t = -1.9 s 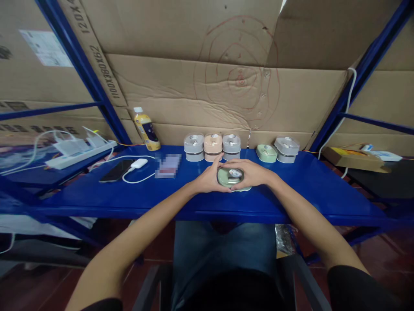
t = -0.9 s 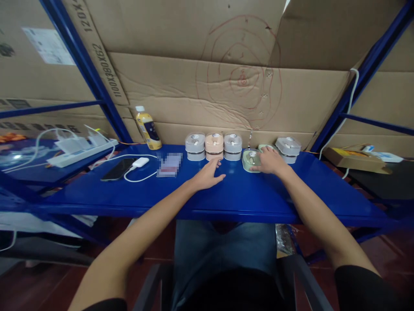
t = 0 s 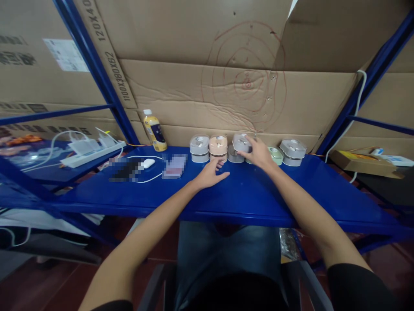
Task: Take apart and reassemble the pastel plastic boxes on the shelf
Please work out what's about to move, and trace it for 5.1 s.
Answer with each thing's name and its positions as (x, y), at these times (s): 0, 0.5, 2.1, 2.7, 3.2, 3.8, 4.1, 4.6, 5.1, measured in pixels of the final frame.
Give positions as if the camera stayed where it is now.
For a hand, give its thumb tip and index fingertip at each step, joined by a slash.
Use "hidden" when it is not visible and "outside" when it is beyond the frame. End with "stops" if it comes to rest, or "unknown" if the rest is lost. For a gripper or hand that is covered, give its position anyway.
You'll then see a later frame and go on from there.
grey plastic box: (242, 143) (233, 178) (238, 177) (234, 171) (235, 172) (237, 174) (237, 176) (252, 153) (271, 145)
clear plastic lid: hidden (233, 175) (259, 152) (235, 168) (235, 169) (237, 172) (237, 173) hidden hidden
left hand: (229, 174)/(226, 160) (229, 187)/(230, 161) (235, 187)/(236, 177) (238, 183)/(227, 154) (237, 185)/(227, 156) (236, 188)/(231, 155) (235, 190)/(234, 159) (231, 178)/(224, 152) (231, 177)/(225, 154)
right hand: (238, 152)/(244, 136) (248, 192)/(234, 166) (259, 152)/(255, 145) (234, 184)/(230, 160) (233, 183)/(229, 162) (234, 186)/(229, 164) (235, 189)/(230, 165) (251, 164)/(254, 143) (265, 149)/(275, 141)

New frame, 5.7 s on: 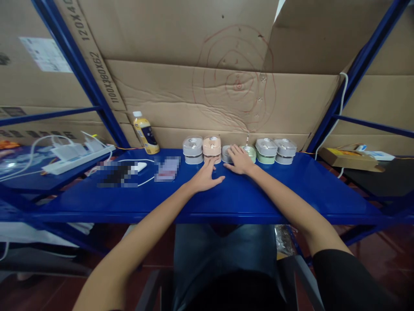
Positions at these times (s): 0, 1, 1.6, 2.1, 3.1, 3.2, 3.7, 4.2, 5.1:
grey plastic box: (227, 154) (229, 177) (220, 163) (232, 177) (227, 175) (228, 174) (229, 163) (230, 153) (230, 153)
peach plastic box: (212, 145) (212, 145) (212, 145) (212, 145) (212, 145) (212, 145) (213, 144) (221, 158) (230, 175)
clear plastic lid: hidden (236, 162) (250, 155) (242, 158) (227, 173) (228, 172) hidden hidden hidden
left hand: (225, 178)/(221, 158) (226, 191)/(226, 163) (218, 170)/(216, 165) (227, 189)/(226, 166) (226, 189)/(222, 158) (224, 183)/(219, 156) (218, 159)/(219, 144) (218, 169)/(225, 156) (224, 185)/(229, 171)
right hand: (225, 165)/(227, 150) (235, 174)/(232, 157) (244, 161)/(246, 149) (239, 169)/(238, 152) (223, 186)/(221, 165) (225, 187)/(223, 164) (228, 175)/(227, 159) (234, 154)/(234, 148) (239, 158)/(242, 155)

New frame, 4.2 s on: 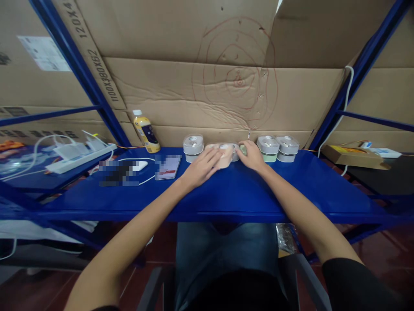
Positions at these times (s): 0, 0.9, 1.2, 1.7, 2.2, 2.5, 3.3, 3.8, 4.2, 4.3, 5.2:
peach plastic box: (223, 156) (231, 173) (231, 171) (216, 153) (231, 173) (228, 170) (227, 171) (235, 160) (232, 169) (231, 171) (246, 141)
clear plastic lid: hidden (249, 154) (250, 156) (251, 152) (243, 156) (229, 165) (228, 168) (237, 157) (232, 167) (231, 169) hidden
left hand: (220, 167)/(226, 154) (225, 184)/(230, 169) (229, 180)/(231, 172) (215, 162)/(213, 157) (228, 182)/(228, 169) (230, 182)/(222, 156) (230, 184)/(222, 155) (223, 172)/(220, 156) (227, 180)/(222, 158) (228, 183)/(224, 160) (221, 168)/(218, 155)
right hand: (235, 152)/(236, 146) (241, 157)/(243, 153) (240, 157)/(242, 155) (249, 147)/(247, 152) (236, 160)/(237, 150) (224, 175)/(227, 158) (222, 181)/(223, 162) (236, 170)/(235, 150) (235, 182)/(230, 160) (234, 186)/(228, 162) (244, 149)/(253, 136)

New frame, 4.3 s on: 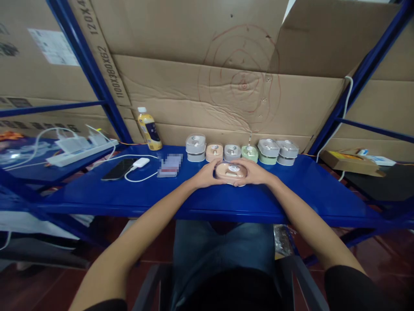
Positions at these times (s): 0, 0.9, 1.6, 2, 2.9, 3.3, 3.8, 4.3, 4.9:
peach plastic box: (231, 171) (247, 143) (248, 145) (252, 145) stops
peach plastic box: (214, 152) (214, 152) (214, 151) (225, 173) (226, 168) (226, 169) (229, 175) stops
clear plastic lid: hidden hidden hidden (226, 172) (252, 151) (252, 150) (243, 157) (230, 170) (228, 170)
left hand: (227, 183)/(224, 161) (222, 168)/(219, 156) (221, 162)/(225, 152) (225, 186)/(222, 166) (222, 173)/(224, 171) (221, 175)/(223, 170) (226, 185)/(229, 169) (230, 186)/(221, 152) (222, 182)/(221, 161)
right hand: (234, 186)/(229, 163) (244, 150)/(254, 139) (236, 145)/(251, 139) (227, 185)/(224, 159) (246, 154)/(247, 153) (248, 152)/(249, 149) (238, 166)/(239, 152) (229, 186)/(224, 162) unknown

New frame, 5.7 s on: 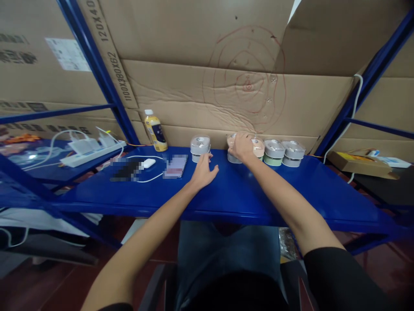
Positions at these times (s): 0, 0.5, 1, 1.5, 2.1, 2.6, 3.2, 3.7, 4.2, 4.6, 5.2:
grey plastic box: (201, 145) (202, 144) (217, 145) (233, 176) (233, 175) (220, 164) (221, 164) (233, 176) (234, 174) (233, 174) (221, 169)
clear plastic lid: hidden hidden hidden (232, 174) (253, 158) (255, 170) (254, 172) (250, 161) (234, 171) (233, 172) hidden
left hand: (216, 166)/(214, 157) (211, 150)/(194, 138) (217, 158)/(209, 137) (230, 191)/(234, 164) (231, 185)/(234, 178) (219, 170)/(216, 165) (220, 171)/(218, 164) (231, 189)/(232, 171) (236, 189)/(229, 154) (236, 191)/(230, 158) (220, 179)/(216, 167)
right hand: (231, 148)/(239, 136) (227, 151)/(236, 141) (246, 154)/(246, 150) (232, 191)/(229, 166) (246, 165)/(250, 153) (254, 178)/(254, 166) (256, 183)/(255, 168) (246, 172)/(248, 158) (233, 187)/(229, 163) (231, 186)/(228, 164) (234, 172)/(236, 160)

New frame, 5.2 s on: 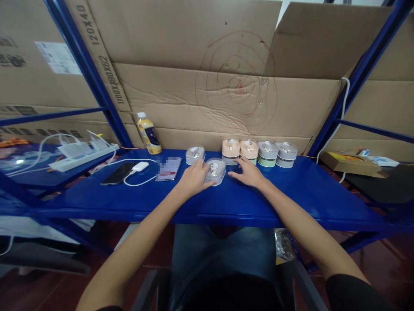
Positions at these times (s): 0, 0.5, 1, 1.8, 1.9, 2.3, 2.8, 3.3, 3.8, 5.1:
grey plastic box: (215, 171) (215, 155) stops
grey plastic box: (195, 155) (195, 155) (193, 159) (232, 181) (233, 181) (227, 171) (220, 166) (232, 180) (229, 177) (213, 147)
clear plastic lid: hidden hidden hidden (236, 163) (247, 160) (251, 158) (251, 161) (241, 164) (230, 174) hidden
left hand: (215, 181)/(211, 170) (217, 163)/(214, 154) (206, 175)/(199, 161) (227, 192)/(228, 167) (226, 192)/(231, 175) (223, 179)/(224, 173) (217, 176)/(217, 170) (229, 189)/(230, 176) (229, 191)/(224, 165) (219, 149)/(201, 142)
right hand: (229, 174)/(231, 162) (231, 172)/(234, 167) (231, 172)/(234, 169) (234, 171)/(234, 160) (241, 162)/(240, 157) (245, 157)/(245, 156) (243, 159)/(244, 158) (236, 173)/(235, 158) (227, 190)/(222, 167) (308, 148)/(299, 148)

